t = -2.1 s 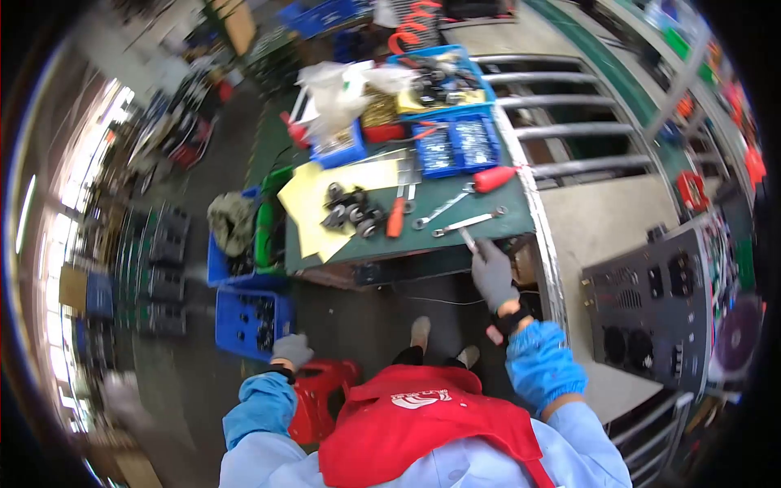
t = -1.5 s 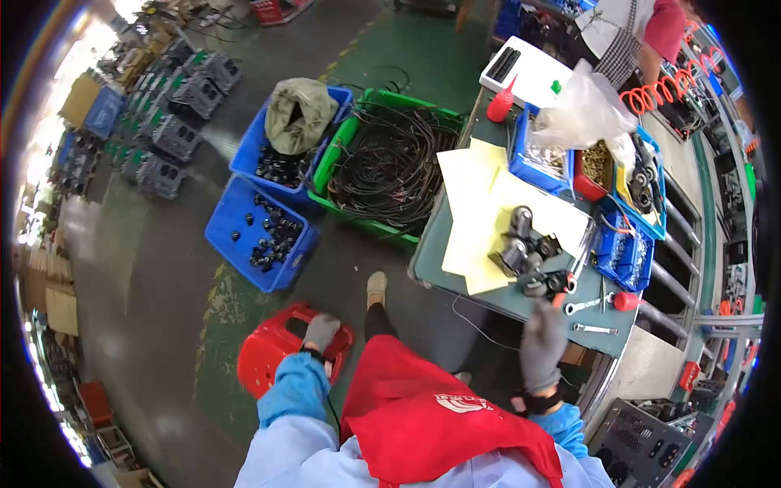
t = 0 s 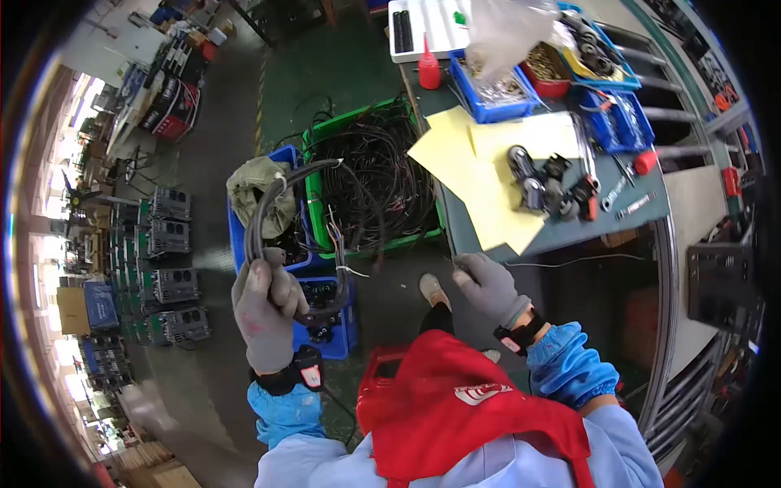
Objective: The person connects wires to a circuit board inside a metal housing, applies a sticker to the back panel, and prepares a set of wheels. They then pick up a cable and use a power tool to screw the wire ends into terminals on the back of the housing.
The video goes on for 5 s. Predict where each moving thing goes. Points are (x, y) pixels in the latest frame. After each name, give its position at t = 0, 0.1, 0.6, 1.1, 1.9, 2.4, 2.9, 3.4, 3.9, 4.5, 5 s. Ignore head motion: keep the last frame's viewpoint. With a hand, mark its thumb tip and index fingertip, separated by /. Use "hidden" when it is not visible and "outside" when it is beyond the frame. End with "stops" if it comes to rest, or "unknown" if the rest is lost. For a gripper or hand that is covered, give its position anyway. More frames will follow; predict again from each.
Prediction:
black cable with wire terminals: (259, 226) (276, 299) (613, 425) (676, 391) (698, 369) (693, 370) (689, 371) (685, 371) (713, 354) stops
pneumatic screwdriver: hidden hidden hidden hidden hidden hidden outside (641, 486) (711, 390) (718, 386) (726, 372)
left hand: (260, 263)/(286, 254) (282, 345)/(316, 324) (586, 462)/(580, 454) (706, 364)/(689, 365) (706, 356)/(702, 365) unknown
right hand: (457, 281)/(458, 264) (460, 348)/(459, 309) (660, 371)/(629, 378) (659, 413)/(650, 415) (697, 403)/(698, 393) unknown

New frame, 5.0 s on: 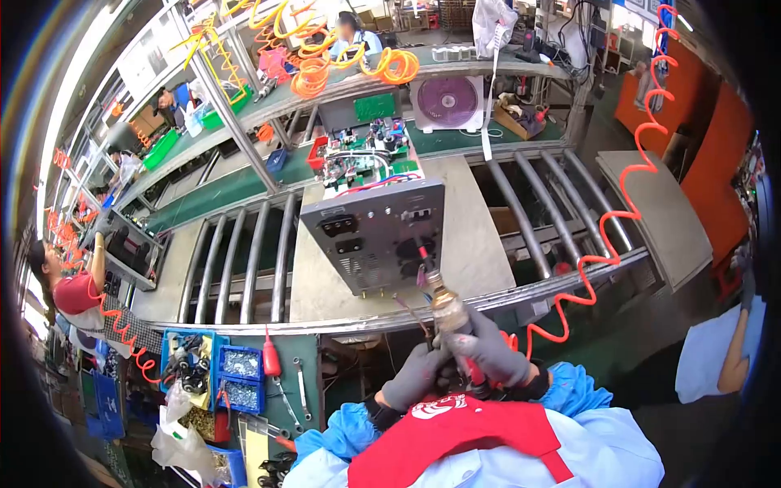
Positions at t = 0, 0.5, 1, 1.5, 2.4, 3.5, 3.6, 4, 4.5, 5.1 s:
black cable with wire terminals: (432, 342) (330, 308) (330, 296) (327, 295) (309, 276) (309, 300) (310, 298) (302, 283) (291, 291) (304, 294)
pneumatic screwdriver: (455, 329) (374, 345) (368, 332) (371, 337) (369, 373) (356, 344) (354, 348) (365, 371) (362, 358) (353, 333)
left hand: (453, 350)/(455, 358) (345, 304)/(368, 318) (343, 290)/(361, 300) (342, 293)/(363, 300) (318, 265)/(333, 262) (326, 297)/(347, 305) (320, 290)/(343, 297) (312, 272)/(321, 278) (291, 275)/(306, 283) (302, 292)/(332, 295)
right hand: (450, 336)/(440, 318) (357, 339)/(372, 311) (349, 328)/(371, 297) (365, 307)/(352, 321) (350, 377)/(357, 353) (350, 313)/(338, 327) (339, 331)/(340, 330) (345, 375)/(353, 355) (341, 356)/(352, 336) (334, 327)/(347, 311)

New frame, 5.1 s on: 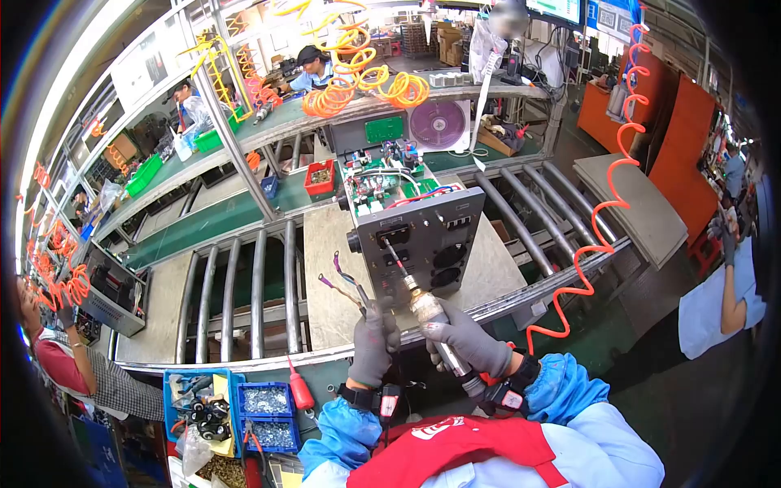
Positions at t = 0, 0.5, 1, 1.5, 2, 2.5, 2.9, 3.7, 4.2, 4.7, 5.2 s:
black cable with wire terminals: (367, 307) (363, 312) (380, 324) (388, 324) (390, 319) (391, 322) (405, 318) (406, 290) (389, 306) (395, 338) (408, 343)
pneumatic screwdriver: (439, 332) (439, 331) (450, 357) (453, 356) (448, 361) (443, 362) (453, 351) (449, 323) (455, 337) (454, 344) (443, 337)
left hand: (371, 303)/(392, 305) (367, 311)/(388, 311) (380, 319)/(406, 324) (394, 319)/(416, 326) (393, 321)/(413, 329) (404, 322)/(412, 331) (418, 317)/(421, 333) (416, 293)/(423, 304) (372, 292)/(391, 290) (388, 347)/(400, 337) (443, 371)/(440, 361)
right hand: (426, 328)/(423, 314) (440, 305)/(421, 329) (438, 361)/(429, 337) (442, 360)/(434, 343) (441, 366)/(432, 342) (436, 372)/(424, 346) (444, 360)/(435, 330) (436, 324)/(433, 308) (445, 308)/(430, 327) (449, 308)/(429, 332) (436, 315)/(424, 325)

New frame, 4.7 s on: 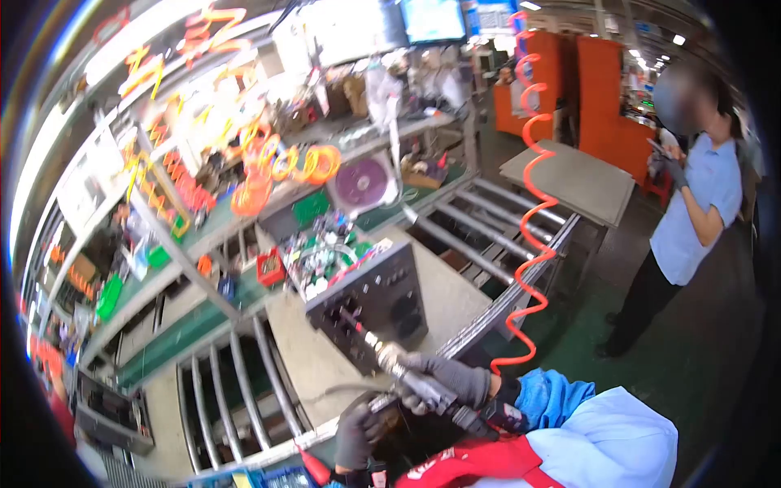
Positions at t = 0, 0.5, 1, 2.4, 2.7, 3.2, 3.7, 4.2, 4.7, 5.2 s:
black cable with wire terminals: (372, 396) (384, 398) (384, 394) (376, 400) (377, 396) (385, 393) (394, 381) (389, 371) (386, 372) (386, 378)
pneumatic screwdriver: (422, 386) (409, 383) (401, 387) (434, 423) (435, 420) (441, 419) (455, 387) (436, 381) (423, 374) (412, 375)
left hand: (368, 406)/(377, 394) (423, 412)/(418, 404) (420, 410)/(418, 404) (334, 387)/(346, 397) (338, 381)/(348, 393) (350, 379)/(358, 383) (359, 323)/(349, 313) (361, 317)/(362, 314) (358, 322)/(353, 314) (365, 325)/(358, 314)
right hand: (404, 357)/(396, 383) (394, 367)/(389, 378) (383, 369)/(381, 376) (430, 443)/(419, 411) (431, 439)/(422, 401) (437, 430)/(428, 416) (444, 393)/(433, 374) (424, 386)/(418, 374) (411, 369)/(406, 368) (400, 356)/(397, 376)

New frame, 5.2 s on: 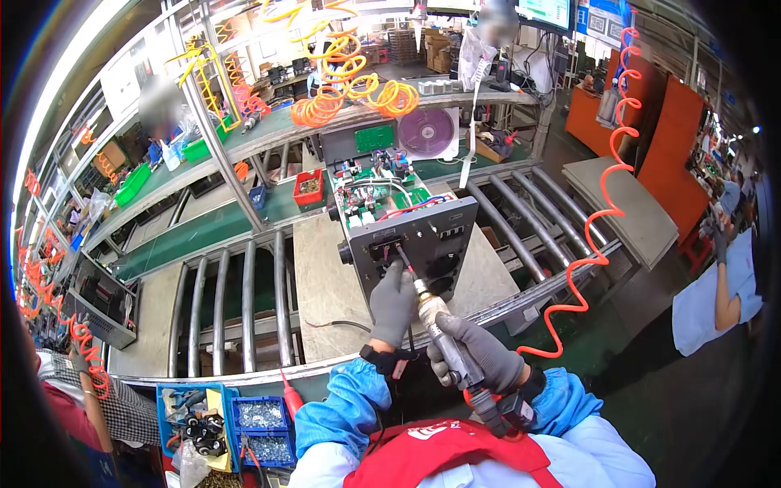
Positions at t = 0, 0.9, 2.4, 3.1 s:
black cable with wire terminals: (409, 335) (388, 351) (360, 362) (397, 343)
pneumatic screwdriver: (447, 342) (447, 391) (404, 419) (428, 392)
left hand: (406, 273)/(401, 260) (374, 346)/(379, 339) (347, 356)/(354, 355) (321, 323)/(328, 333)
right hand: (442, 318)/(431, 338) (442, 380)/(438, 396) (409, 410)/(427, 426) (420, 405)/(415, 379)

